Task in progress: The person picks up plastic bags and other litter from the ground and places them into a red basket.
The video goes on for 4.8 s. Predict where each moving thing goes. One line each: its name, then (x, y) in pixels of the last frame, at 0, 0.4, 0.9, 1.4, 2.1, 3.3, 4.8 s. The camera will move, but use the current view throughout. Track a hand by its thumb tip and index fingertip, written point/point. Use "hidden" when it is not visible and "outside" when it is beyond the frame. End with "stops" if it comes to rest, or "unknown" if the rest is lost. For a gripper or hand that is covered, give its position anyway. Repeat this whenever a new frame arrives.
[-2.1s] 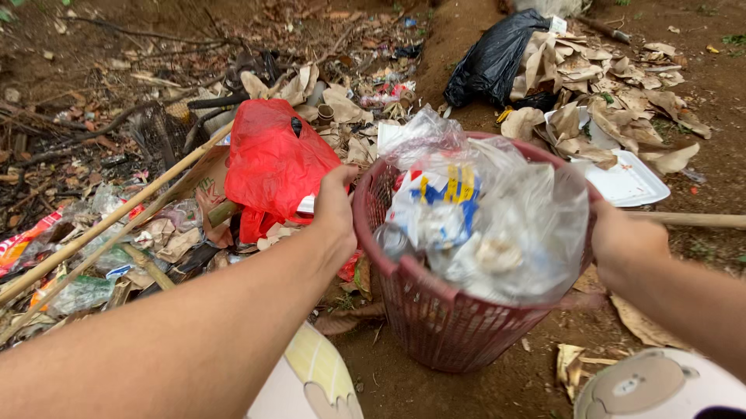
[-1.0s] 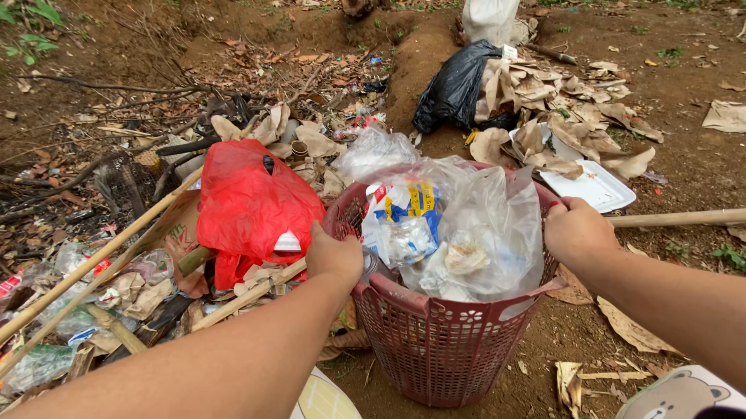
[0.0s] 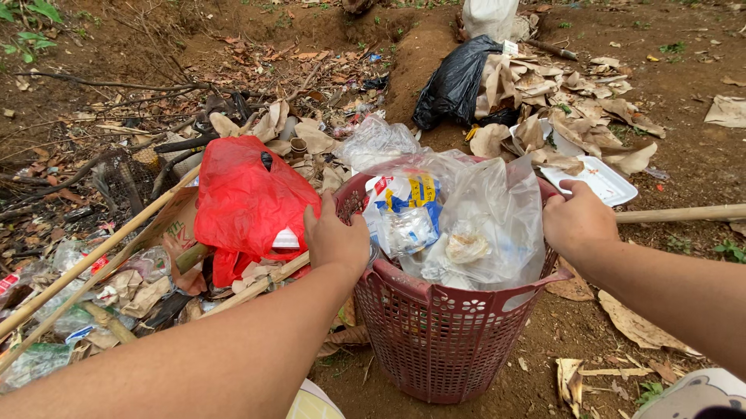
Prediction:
red plastic laundry basket: (448, 308) (441, 308) (441, 303) (424, 281) (448, 296) (458, 288) (450, 289)
white, blue and red printed wrapper: (403, 211) (403, 211) (364, 154) (206, 168) (187, 339) stops
large translucent bag of vegetable scraps: (487, 227) (487, 227) (487, 227) (487, 227) (487, 227) (487, 227) (462, 218)
left hand: (358, 217)/(326, 192) (377, 219)/(338, 197) (367, 204)/(333, 182) (234, 201)/(155, 195) (356, 211)/(317, 204) (381, 223)/(332, 202) (360, 222)/(365, 217)
right hand: (557, 198)/(566, 186) (443, 167)/(471, 140) (386, 141)/(403, 145) (242, 152)/(259, 156) (372, 188)/(357, 182) (336, 185)/(351, 162) (427, 266)/(454, 242)

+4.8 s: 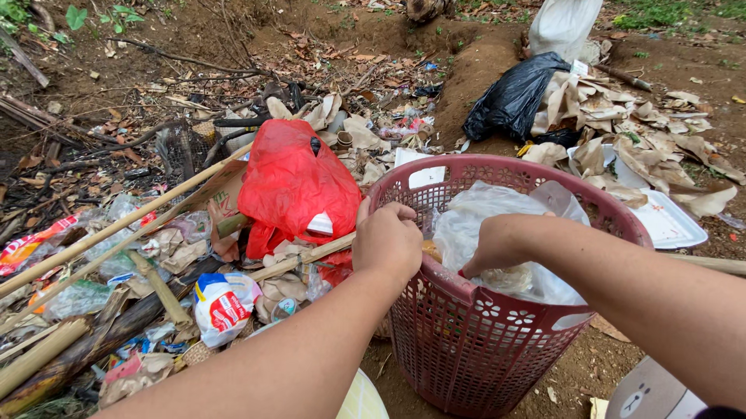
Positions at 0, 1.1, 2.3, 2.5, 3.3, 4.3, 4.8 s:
large translucent bag of vegetable scraps: (513, 233) (522, 241) (523, 232) (525, 224) (533, 229) (549, 209) (520, 205)
left hand: (406, 221)/(412, 216) (403, 219)/(402, 204) (407, 219)/(379, 193) (409, 219)/(395, 199) (416, 221)/(414, 203) (444, 216)/(439, 208) (421, 212)/(418, 208)
right hand: (468, 277)/(498, 257) (504, 254)/(511, 235) (455, 266)/(475, 236) (453, 265)/(473, 238) (470, 250)/(463, 247) (444, 138)/(435, 132) (470, 200)/(498, 157)

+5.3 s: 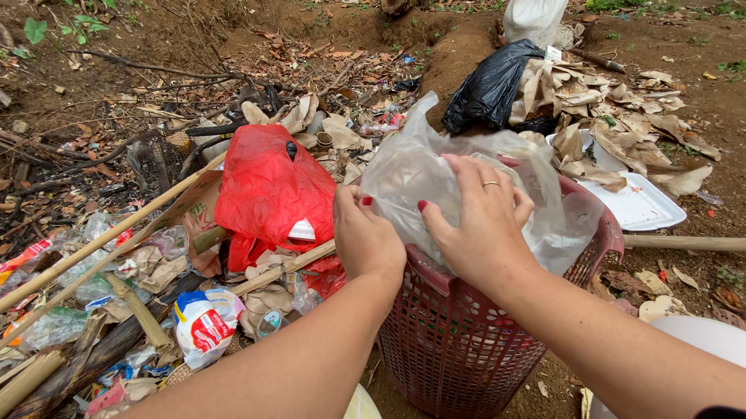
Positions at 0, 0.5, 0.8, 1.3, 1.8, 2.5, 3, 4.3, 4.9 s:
red plastic laundry basket: (478, 308) (474, 307) (476, 309) (476, 311) (478, 309) (481, 307) (484, 308) (469, 296) (477, 292)
large translucent bag of vegetable scraps: (484, 198) (480, 208) (484, 211) (487, 216) (490, 219) (481, 206) (486, 206) (467, 215) (473, 229)
left hand: (364, 201)/(363, 195) (368, 206)/(366, 207) (368, 210)/(366, 206) (370, 213)/(367, 209) (400, 200)/(380, 193) (379, 221)/(361, 209) (385, 205)/(380, 196) (378, 215)/(383, 218) (423, 161)/(382, 142)
right hand: (429, 212)/(452, 161) (421, 231)/(444, 185) (421, 235)/(441, 191) (425, 237)/(442, 196) (431, 237)/(443, 223) (438, 225)/(442, 194) (444, 218)/(437, 205) (482, 229)/(496, 214) (428, 46)/(442, 53)

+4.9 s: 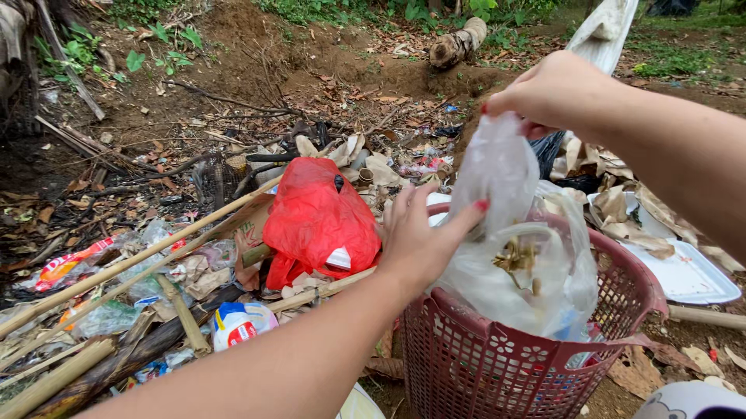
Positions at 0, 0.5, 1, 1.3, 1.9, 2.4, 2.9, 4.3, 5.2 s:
large translucent bag of vegetable scraps: (525, 274) (525, 274) (525, 274) (525, 274) (525, 274) (525, 274) (525, 274) (525, 274) (520, 257)
small clear bag of food peels: (499, 192) (442, 219) (429, 235) (410, 215) (245, 236) (99, 354) (103, 380) (212, 257) (298, 298)
left hand: (476, 213)/(435, 190) (410, 213)/(410, 222) (386, 236)/(393, 227) (369, 227)/(387, 223) (175, 256)/(243, 228) (39, 387)/(110, 345) outside/(135, 371) (165, 265)/(162, 267) (485, 303)/(456, 280)
right hand: (488, 110)/(499, 116) (484, 224)/(485, 232) (484, 254)/(485, 251) (457, 175)/(460, 191) (305, 194)/(297, 200) (134, 284)/(127, 291) (142, 341)/(155, 332) (259, 241)/(268, 231) (511, 289)/(531, 280)

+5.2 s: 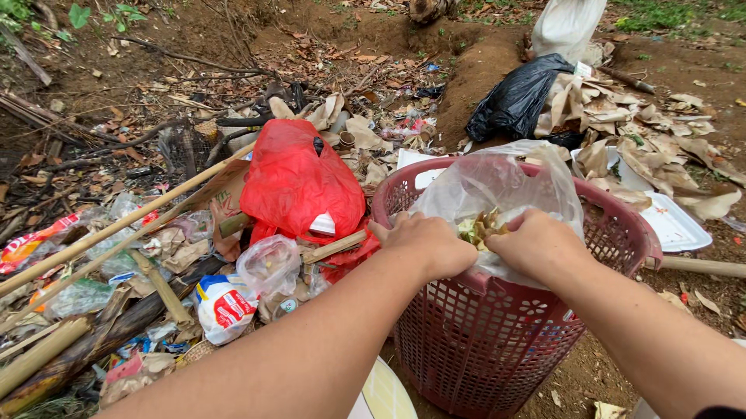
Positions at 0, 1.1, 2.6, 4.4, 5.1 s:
red plastic laundry basket: (501, 303) (505, 293) (491, 301) (477, 300) (477, 300)
large translucent bag of vegetable scraps: (501, 209) (489, 220) (495, 224) (418, 202) (418, 202)
clear plastic bag with blue label: hidden hidden hidden (348, 82) (208, 176)
crumpled grey plastic wrapper: hidden (352, 189) (319, 299) stops
left hand: (466, 257)/(437, 237) (464, 254)/(415, 234) (439, 252)/(385, 197) (331, 112)/(327, 118) (185, 162)/(182, 168)
right hand: (492, 244)/(511, 233) (354, 156)/(346, 120) (521, 204)/(528, 168) outside (231, 197)/(244, 192)

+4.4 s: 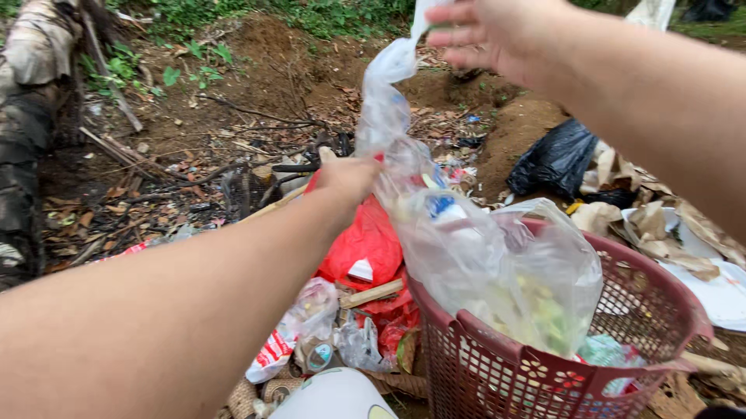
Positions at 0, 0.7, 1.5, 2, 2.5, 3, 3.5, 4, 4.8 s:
red plastic laundry basket: (554, 355) (554, 355) (554, 355) (554, 355) (554, 355) (554, 355) (551, 374) (567, 369) (564, 368)
large translucent bag of vegetable scraps: (513, 279) (513, 279) (513, 279) (513, 279) (513, 279) (513, 279) (512, 284) (549, 292) (547, 301)
clear plastic bag with blue label: (396, 145) (271, 220) (286, 293) (254, 273) (331, 343) stops
left hand: (378, 169)/(375, 174) (249, 209)/(244, 214) (232, 290)/(245, 298) (225, 235)/(226, 233) (267, 199)/(199, 177) (408, 222)/(389, 210) (454, 276)/(427, 247) (461, 281)/(436, 265) (458, 285)/(433, 273)
right hand: outside/(437, 15) (285, 243)/(295, 239) (250, 256)/(249, 252) (304, 288)/(302, 285) (290, 225)/(301, 203) (424, 226)/(422, 206) (446, 257)/(446, 241) (477, 265)/(472, 235) (470, 275)/(472, 249)

